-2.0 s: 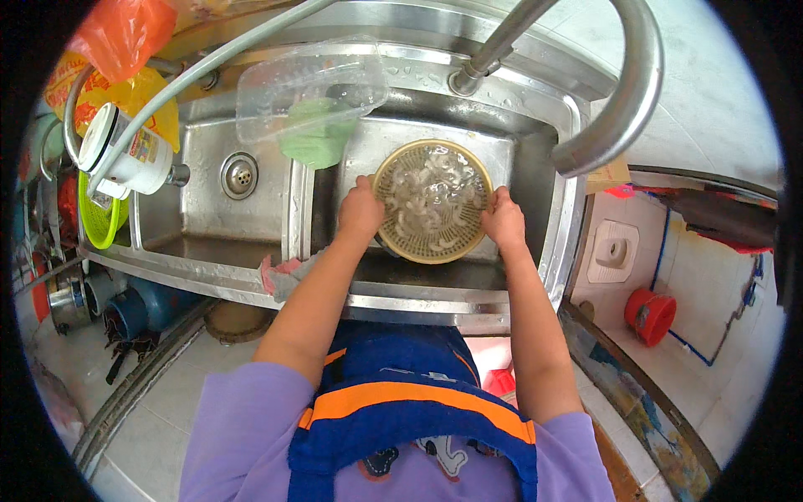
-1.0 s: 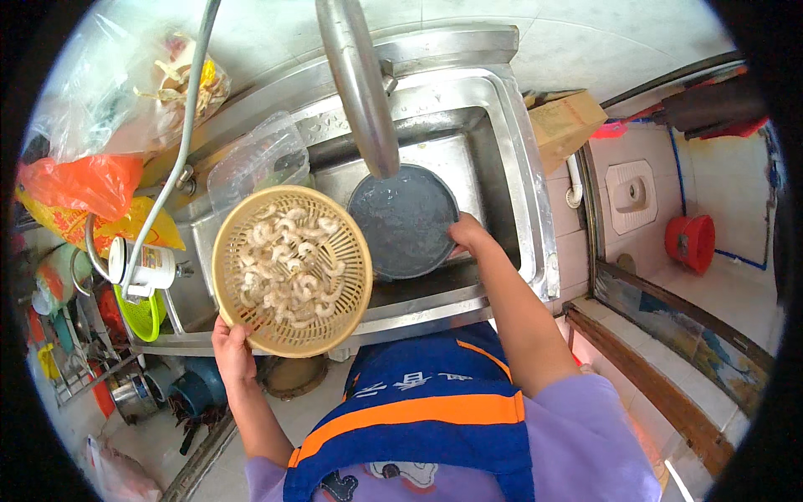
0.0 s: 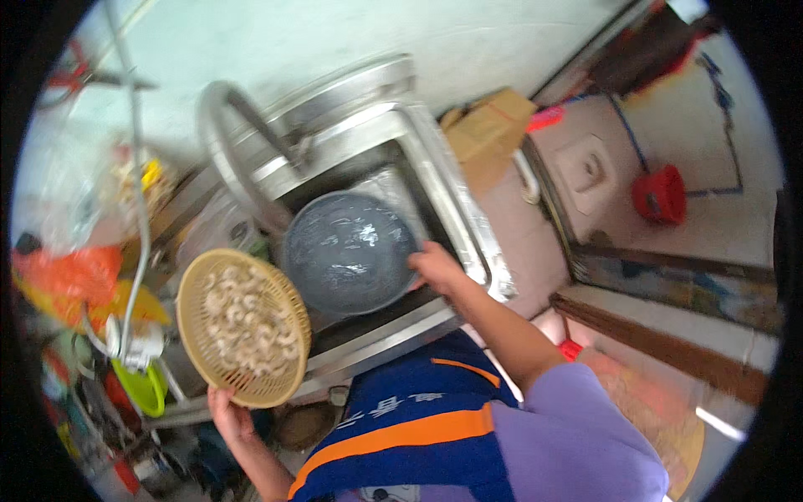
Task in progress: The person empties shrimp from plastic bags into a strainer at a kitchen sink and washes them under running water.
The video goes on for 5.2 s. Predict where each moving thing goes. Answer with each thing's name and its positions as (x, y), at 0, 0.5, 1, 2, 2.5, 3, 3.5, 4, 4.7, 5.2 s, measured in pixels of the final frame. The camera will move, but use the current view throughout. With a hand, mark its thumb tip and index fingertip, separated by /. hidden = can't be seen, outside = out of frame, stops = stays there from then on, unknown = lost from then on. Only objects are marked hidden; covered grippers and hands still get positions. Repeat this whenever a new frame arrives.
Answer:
beige plastic strainer: (243, 328) (270, 316) (310, 269) (306, 297) (337, 300) (301, 329) (323, 279) (334, 269) (358, 262) (358, 262)
blue-grey plastic basin: (350, 252) (449, 229) (620, 216) (691, 172) (617, 164) (392, 224) hidden hidden hidden hidden
pile of raw peeled shrimp: (248, 324) (275, 310) (309, 269) (299, 297) (332, 300) (299, 321) (326, 278) (334, 267) (335, 242) (335, 242)
left hand: (229, 387)/(221, 369) (251, 372)/(245, 355) (282, 327)/(278, 311) (326, 368)/(314, 356) (350, 375)/(331, 362) (297, 395)/(283, 377) (313, 317)/(303, 308) (326, 301)/(308, 295) (359, 232)/(368, 230) (358, 247)/(349, 241)
right hand: (408, 262)/(402, 249) (501, 282)/(495, 271) (619, 266)/(616, 261) (691, 194)/(704, 191) (634, 199)/(628, 194) (449, 236)/(454, 196) (315, 133)/(310, 114) (314, 128)/(312, 128) (368, 242)/(363, 245) (350, 242)/(344, 247)

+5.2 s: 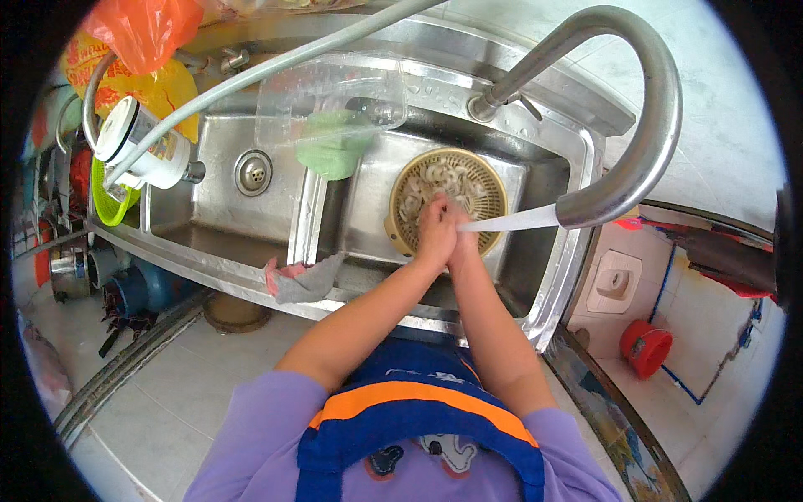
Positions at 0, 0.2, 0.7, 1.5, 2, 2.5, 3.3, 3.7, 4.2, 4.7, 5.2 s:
pile of raw peeled shrimp: (439, 190) (448, 192) (453, 222) (450, 225) (441, 218) (442, 217) (452, 233) (451, 236) (444, 232) stops
left hand: (451, 212)/(441, 197) (439, 215)/(432, 193) (434, 224)/(437, 215) (438, 238)/(441, 214) (429, 235)/(426, 217) (428, 258)/(440, 218) (468, 211)/(475, 208) (457, 215)/(467, 212) (403, 227)/(405, 221) (400, 241)/(399, 234) (392, 248)/(393, 242)
right hand: (445, 201)/(433, 198) (437, 233)/(438, 226) (455, 247)/(459, 230) (444, 230)/(445, 217) (443, 241)/(443, 231) (445, 256)/(450, 214) (469, 225)/(465, 216) (465, 221)/(461, 213) (540, 142)/(533, 142) (536, 113)/(523, 124) (541, 112)/(526, 121)

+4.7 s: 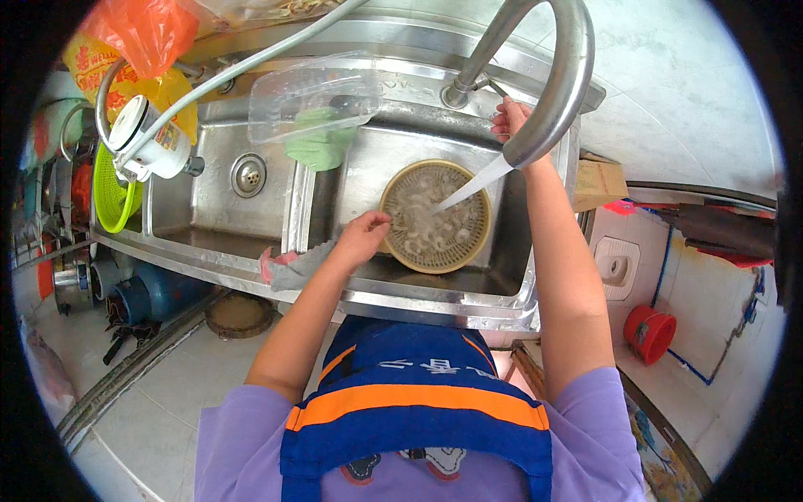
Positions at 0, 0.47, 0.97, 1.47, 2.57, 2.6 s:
metal faucet lever: (498, 89) (497, 89) (497, 73) (487, 69) stops
left hand: (387, 227)/(387, 222) (381, 235)/(382, 230) (396, 221)/(381, 213) (387, 213)/(374, 212) (382, 208)/(370, 213) (381, 210)/(369, 215)
right hand: (508, 97)/(497, 109) (512, 96)/(499, 106) (508, 70)/(497, 81) (480, 216)/(487, 195) (487, 222)/(493, 224) (486, 222)/(493, 224)

